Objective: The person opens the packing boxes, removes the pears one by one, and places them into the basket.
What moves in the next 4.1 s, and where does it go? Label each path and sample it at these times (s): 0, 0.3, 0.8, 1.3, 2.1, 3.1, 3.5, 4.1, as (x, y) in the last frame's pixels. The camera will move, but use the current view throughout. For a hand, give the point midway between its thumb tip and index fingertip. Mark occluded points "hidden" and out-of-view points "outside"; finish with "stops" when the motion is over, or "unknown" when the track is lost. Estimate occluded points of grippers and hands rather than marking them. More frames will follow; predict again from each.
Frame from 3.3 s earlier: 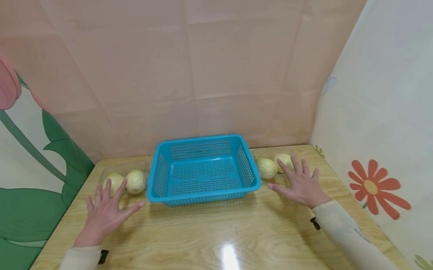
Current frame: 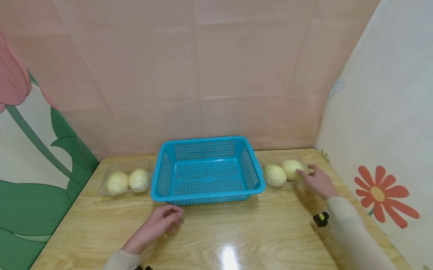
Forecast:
clear plastic clamshell box: (283, 170) (286, 174) (291, 186) (290, 201) (267, 217) (234, 223) (231, 220) (231, 219)
pale yellow pear: (292, 170) (295, 173) (299, 182) (297, 195) (276, 210) (246, 218) (243, 215) (244, 214)
pale yellow pear: (275, 175) (278, 180) (286, 195) (285, 211) (259, 226) (223, 227) (220, 224) (222, 223)
left hand: (190, 213) (190, 213) (191, 213) (194, 214) (202, 221) (212, 224) (210, 222) (210, 229)
right hand: (312, 168) (316, 171) (319, 178) (318, 192) (300, 213) (266, 224) (262, 221) (254, 207)

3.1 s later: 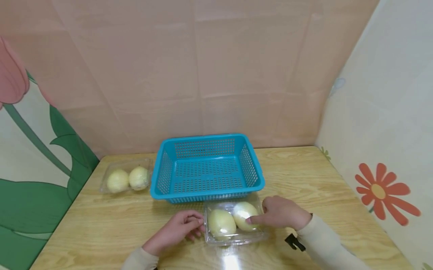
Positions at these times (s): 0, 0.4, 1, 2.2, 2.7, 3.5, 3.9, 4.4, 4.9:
clear plastic clamshell box: (234, 221) (231, 218) (231, 217) (232, 213) (232, 213) (231, 213) (231, 213) (229, 216) (225, 217)
left hand: (212, 222) (210, 219) (210, 227) (212, 234) (212, 235) (211, 235) (211, 234) (210, 233) (206, 235)
right hand: (266, 222) (262, 219) (254, 205) (214, 238) (214, 240) (217, 241) (216, 238) (230, 232) (241, 231)

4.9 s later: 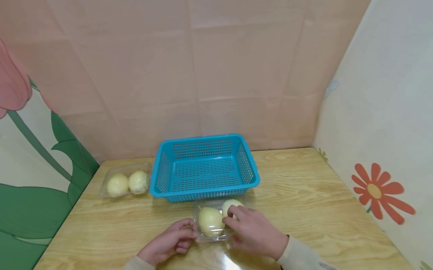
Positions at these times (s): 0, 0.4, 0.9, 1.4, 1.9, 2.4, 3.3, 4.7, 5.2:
pale yellow pear: (233, 209) (233, 209) (233, 209) (233, 209) (233, 209) (233, 209) (233, 209) (232, 217) (235, 218)
left hand: (204, 235) (204, 237) (204, 237) (203, 237) (204, 237) (204, 234) (205, 223) (203, 220) (202, 222)
right hand: (237, 231) (240, 229) (242, 226) (242, 225) (242, 216) (251, 201) (248, 218) (238, 217) (239, 218)

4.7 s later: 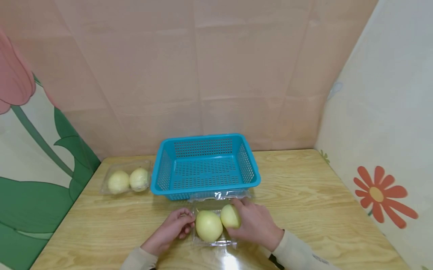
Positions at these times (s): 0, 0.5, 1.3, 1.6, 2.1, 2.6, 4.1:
pale yellow pear: (231, 216) (234, 217) (243, 219) (246, 220) (259, 211) (262, 193) (242, 156)
right hand: (238, 217) (239, 218) (247, 219) (252, 218) (267, 211) (270, 192) (250, 156)

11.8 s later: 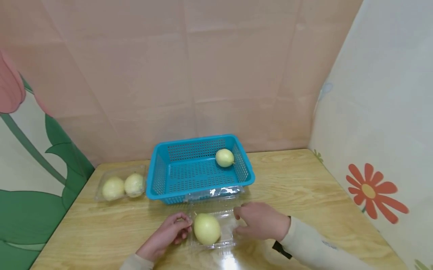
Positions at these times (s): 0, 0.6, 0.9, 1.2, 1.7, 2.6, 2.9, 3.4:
right hand: (245, 227) (223, 221) (220, 217) (215, 216) (212, 220) (211, 233) (211, 233) (215, 231)

